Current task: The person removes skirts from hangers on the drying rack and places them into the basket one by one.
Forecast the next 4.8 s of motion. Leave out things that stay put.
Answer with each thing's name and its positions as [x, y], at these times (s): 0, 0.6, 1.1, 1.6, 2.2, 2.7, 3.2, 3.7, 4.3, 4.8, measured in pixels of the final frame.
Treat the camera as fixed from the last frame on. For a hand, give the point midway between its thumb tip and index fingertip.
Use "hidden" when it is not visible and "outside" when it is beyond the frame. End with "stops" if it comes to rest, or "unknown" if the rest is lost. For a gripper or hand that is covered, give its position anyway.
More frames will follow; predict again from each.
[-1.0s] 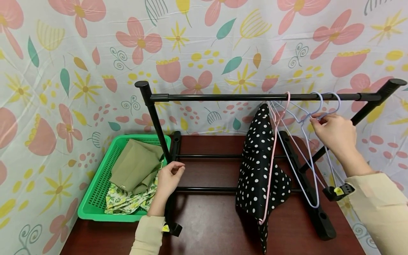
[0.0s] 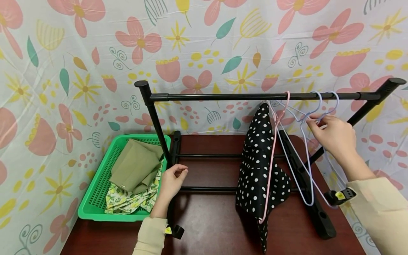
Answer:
left hand: [194, 169] [198, 170] [201, 168] [204, 167] [209, 168] [211, 171] stops
right hand: [320, 124] [327, 121] [325, 123] [311, 122] [294, 119] [284, 121] [281, 124] stops

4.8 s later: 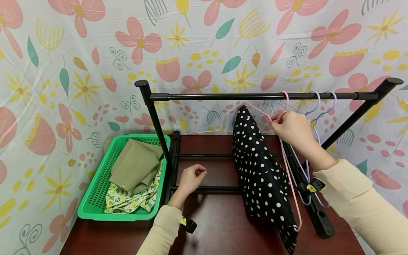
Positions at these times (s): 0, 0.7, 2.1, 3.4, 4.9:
black polka-dot skirt: [261, 172] [259, 172] [244, 168] [235, 168] [228, 166]
pink wire hanger: [280, 143] [280, 141] [267, 141] [263, 142] [264, 143]
left hand: [213, 171] [215, 171] [217, 165] [219, 165] [208, 151]
right hand: [277, 122] [277, 123] [256, 117] [253, 120] [255, 116]

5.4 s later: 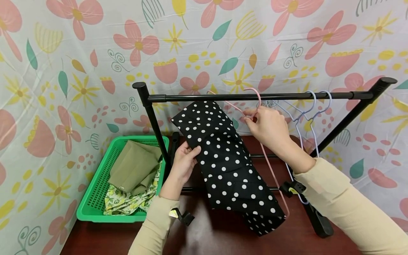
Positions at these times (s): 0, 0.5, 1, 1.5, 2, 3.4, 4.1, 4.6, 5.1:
black polka-dot skirt: [224, 164] [223, 161] [220, 154] [217, 151] [215, 149] [218, 149] [220, 149] [223, 149] [225, 149]
pink wire hanger: [261, 144] [261, 144] [263, 144] [264, 144] [266, 144] [274, 145] stops
left hand: [207, 144] [205, 137] [198, 134] [192, 136] [186, 137] [181, 144] [182, 142] [185, 151] [184, 149]
right hand: [251, 116] [252, 116] [256, 116] [258, 117] [259, 114] [269, 117] [269, 115] [274, 119] [273, 117]

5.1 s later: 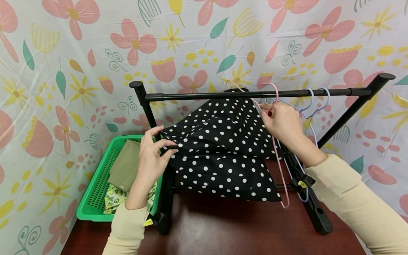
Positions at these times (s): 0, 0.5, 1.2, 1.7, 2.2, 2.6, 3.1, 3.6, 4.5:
black polka-dot skirt: [223, 147] [227, 147] [222, 148] [217, 149] [210, 147] [185, 152] [158, 152] [144, 151] [120, 150]
left hand: [182, 148] [185, 143] [173, 133] [162, 125] [153, 121] [143, 120] [128, 117] [104, 115] [68, 112]

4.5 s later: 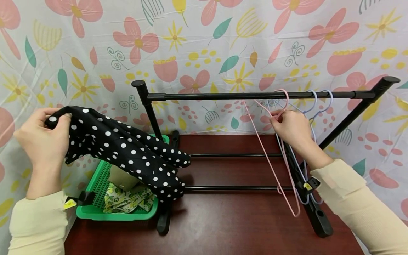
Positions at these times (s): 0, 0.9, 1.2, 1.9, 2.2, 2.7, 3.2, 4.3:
black polka-dot skirt: [121, 149] [103, 143] [104, 141] [124, 150] [133, 159] [136, 167] [138, 170] [137, 174]
left hand: [69, 110] [43, 100] [52, 100] [90, 115] [100, 129] [106, 148] [116, 165] [128, 189]

